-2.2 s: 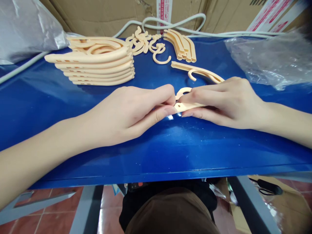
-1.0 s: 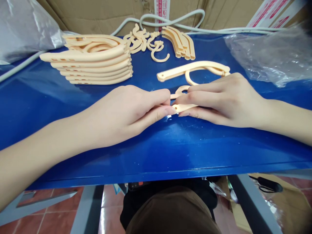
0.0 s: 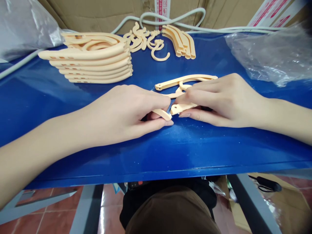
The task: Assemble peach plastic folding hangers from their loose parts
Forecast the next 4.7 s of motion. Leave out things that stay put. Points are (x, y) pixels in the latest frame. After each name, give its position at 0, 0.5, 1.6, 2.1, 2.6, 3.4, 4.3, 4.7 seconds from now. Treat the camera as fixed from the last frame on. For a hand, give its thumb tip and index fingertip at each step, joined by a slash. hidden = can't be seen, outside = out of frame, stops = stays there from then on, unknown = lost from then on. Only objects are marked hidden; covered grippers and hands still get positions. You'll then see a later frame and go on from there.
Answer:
peach folding hanger: (199, 87) (197, 87) (195, 87) (197, 87) (201, 85) (217, 66) (208, 74) (209, 71)
small peach hanger clip: (162, 114) (163, 115) (163, 117) (164, 117) (159, 106) (168, 96) (163, 102) (171, 105)
left hand: (162, 117)/(145, 123) (164, 118)/(146, 124) (164, 116)/(152, 123) (166, 114)/(155, 120) (162, 108)/(158, 111) (167, 100)/(155, 111) (170, 105)/(150, 115) (179, 109)/(164, 113)
right hand: (185, 114)/(176, 107) (184, 114)/(173, 105) (184, 113)/(172, 104) (184, 110)/(173, 104) (188, 111)/(180, 103) (187, 111)/(172, 100) (184, 116)/(171, 106) (185, 116)/(168, 102)

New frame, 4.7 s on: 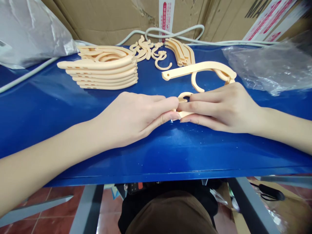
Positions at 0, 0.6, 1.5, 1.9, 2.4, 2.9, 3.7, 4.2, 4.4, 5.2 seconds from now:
peach folding hanger: (207, 82) (209, 81) (206, 84) (205, 85) (202, 87) (196, 92) (205, 83) (208, 78) (209, 76) (199, 86)
small peach hanger clip: (173, 110) (174, 111) (172, 115) (173, 115) (173, 113) (175, 116) (171, 111) (169, 109) (170, 109) (169, 105)
left hand: (181, 115)/(166, 118) (176, 115)/(164, 120) (176, 119)/(162, 128) (179, 117)/(159, 128) (177, 118)/(162, 128) (177, 120)/(167, 123) unknown
right hand: (186, 121)/(170, 108) (186, 119)/(174, 108) (182, 124)/(175, 112) (184, 122)/(175, 113) (184, 123)/(178, 113) (183, 123)/(176, 114) (188, 114)/(171, 111) (186, 112)/(177, 109) (187, 109)/(174, 104) (186, 115)/(173, 108)

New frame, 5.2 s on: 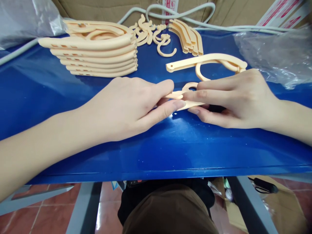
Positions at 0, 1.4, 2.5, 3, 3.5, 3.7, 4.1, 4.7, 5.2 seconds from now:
peach folding hanger: (211, 73) (203, 80) (199, 85) (209, 75) (210, 73) (210, 73) (209, 74) (205, 78) (199, 85)
small peach hanger clip: (174, 96) (172, 102) (176, 106) (176, 99) (177, 99) (178, 99) (177, 98) (177, 99) (177, 102)
left hand: (180, 100)/(159, 108) (169, 103)/(167, 99) (177, 111)/(170, 105) (182, 101)/(163, 110) (183, 107)/(165, 108) (183, 106)/(165, 109) (183, 102)/(164, 102) (181, 106)/(166, 103) (181, 108)/(164, 105)

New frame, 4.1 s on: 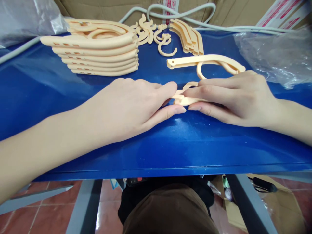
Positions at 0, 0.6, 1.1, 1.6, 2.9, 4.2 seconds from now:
peach folding hanger: (210, 73) (206, 77) (200, 84) stops
small peach hanger clip: (177, 97) (178, 98) (177, 101) (177, 100) (172, 111) (170, 107)
left hand: (184, 100)/(165, 101) (181, 104)/(166, 102) (181, 107)/(165, 104) (180, 106)/(162, 105) (179, 115)/(175, 102) (184, 109)/(162, 111)

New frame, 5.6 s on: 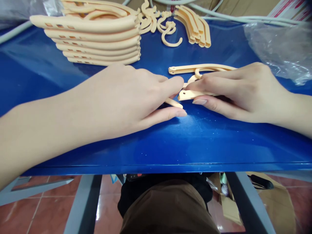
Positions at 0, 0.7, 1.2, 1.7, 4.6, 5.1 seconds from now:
peach folding hanger: (204, 75) (210, 74) (219, 66) (218, 65) (235, 95) (238, 84)
small peach hanger clip: (173, 103) (163, 75) (181, 85) (180, 87) (196, 111) (177, 95)
left hand: (179, 107)/(170, 101) (174, 77)/(155, 85) (178, 83)/(168, 96) (190, 93)/(166, 102) (195, 104)/(182, 112) (186, 98)/(173, 108)
right hand: (197, 101)/(180, 93) (198, 101)/(176, 92) (199, 103)/(177, 91) (199, 100)/(176, 90) (213, 117)/(190, 111) (210, 88)/(203, 73)

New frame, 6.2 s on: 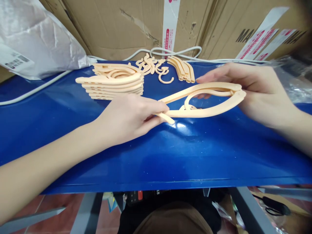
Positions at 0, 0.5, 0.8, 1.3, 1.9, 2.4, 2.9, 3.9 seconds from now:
peach folding hanger: (205, 99) (200, 122) (193, 114) (190, 114) (187, 112) (184, 112) (199, 106) (211, 97)
small peach hanger clip: (166, 118) (169, 130) (171, 129) (171, 131) (174, 137) (174, 133) (177, 127) (177, 122)
left hand: (162, 113)/(163, 118) (169, 127)/(161, 130) (174, 126)/(157, 132) (168, 126)/(153, 133) (172, 132)/(158, 135) (185, 145)/(158, 135) (181, 136)/(165, 130) (181, 130)/(168, 123)
right hand: (203, 92)/(194, 87) (191, 122)/(183, 109) (203, 108)/(196, 121) (188, 121)/(186, 121) (185, 133)/(182, 131) (184, 132)/(183, 131) (190, 130)/(184, 130) (189, 125)/(179, 115)

